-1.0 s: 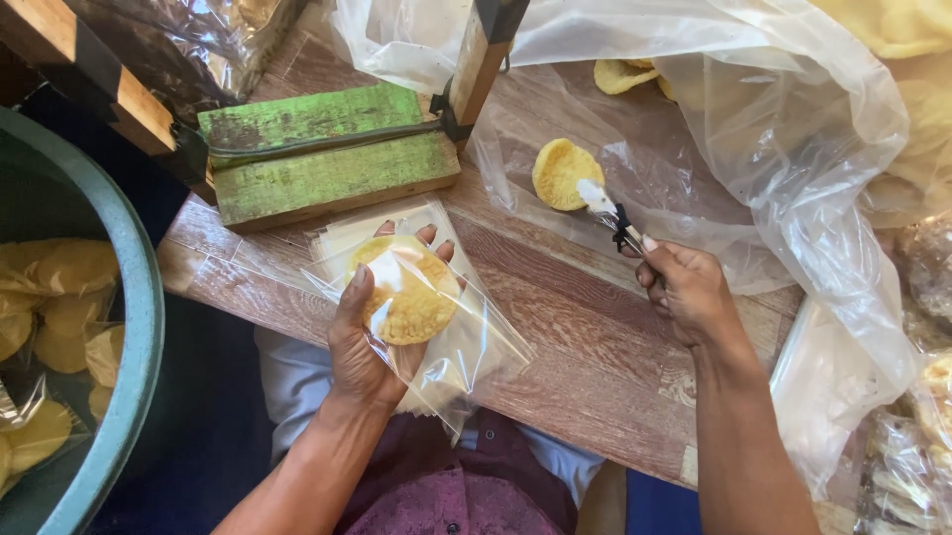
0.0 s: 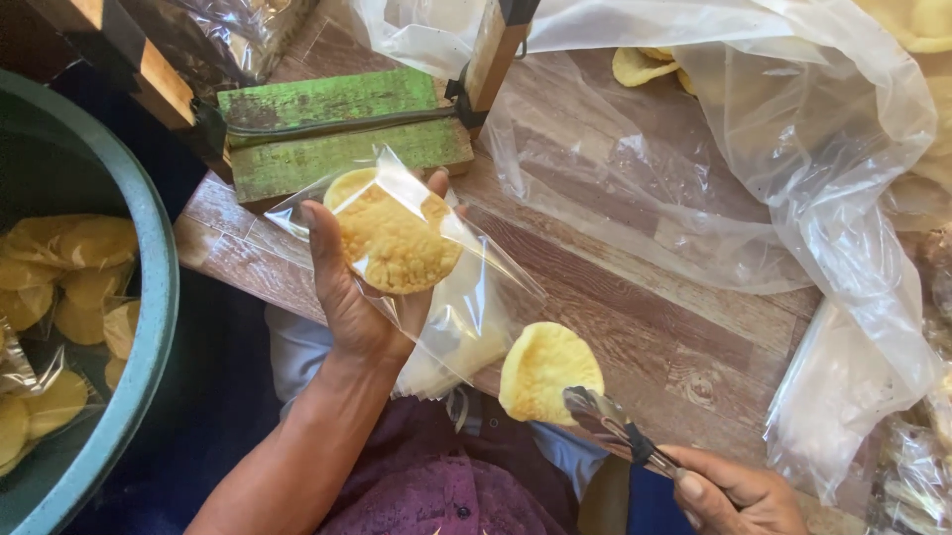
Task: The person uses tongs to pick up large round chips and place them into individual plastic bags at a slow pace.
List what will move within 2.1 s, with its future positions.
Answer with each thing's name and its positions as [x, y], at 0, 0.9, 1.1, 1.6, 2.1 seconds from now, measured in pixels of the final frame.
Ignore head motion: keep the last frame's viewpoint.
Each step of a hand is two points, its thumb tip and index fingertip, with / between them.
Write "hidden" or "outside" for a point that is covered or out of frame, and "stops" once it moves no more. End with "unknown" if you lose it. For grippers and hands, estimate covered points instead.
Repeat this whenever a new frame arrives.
metal tongs with black binding: [637, 443] [586, 408] [570, 401] [548, 390] [536, 372]
round pale yellow chip: [550, 373] [507, 335] [493, 337] [476, 326] [476, 311]
small clear plastic bag with chips: [405, 253] [413, 260] [417, 262] [423, 262] [419, 241]
left hand: [307, 213]/[381, 170] [351, 262]/[378, 169] [360, 261]/[385, 174] [389, 287]/[428, 202] [451, 310]/[465, 235]
right hand: [682, 477]/[655, 453] [627, 449]/[608, 414] [610, 437]/[589, 411] [583, 431]/[566, 403] [572, 411]/[551, 387]

